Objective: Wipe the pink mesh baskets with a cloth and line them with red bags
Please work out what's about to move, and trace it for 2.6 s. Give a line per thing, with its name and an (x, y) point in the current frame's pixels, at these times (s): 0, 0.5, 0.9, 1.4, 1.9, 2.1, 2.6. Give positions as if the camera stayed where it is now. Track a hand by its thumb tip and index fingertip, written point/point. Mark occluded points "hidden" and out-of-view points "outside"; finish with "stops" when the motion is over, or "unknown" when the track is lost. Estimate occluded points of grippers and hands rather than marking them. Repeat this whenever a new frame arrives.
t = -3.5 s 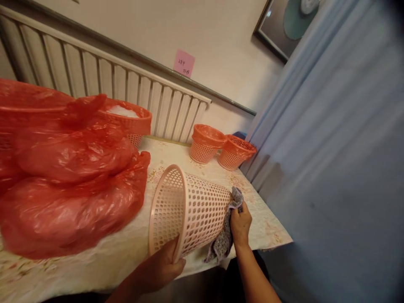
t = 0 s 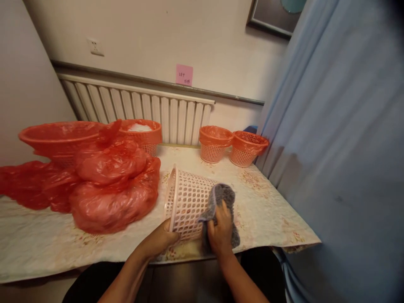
gray cleaning cloth: (220, 215) (195, 206) (197, 210) (222, 211) (212, 215) (199, 213) (196, 212)
left hand: (184, 239)/(196, 220) (183, 241)/(190, 229) (188, 240)/(192, 221) (191, 234)/(196, 214) (192, 237)/(197, 215) (191, 242)/(195, 225) (186, 259)/(195, 236)
right hand: (213, 219)/(210, 206) (184, 194)/(179, 191) (185, 209)/(180, 201) (222, 195)/(218, 193) (207, 224)/(203, 211) (189, 227)/(182, 207) (186, 209)/(180, 206)

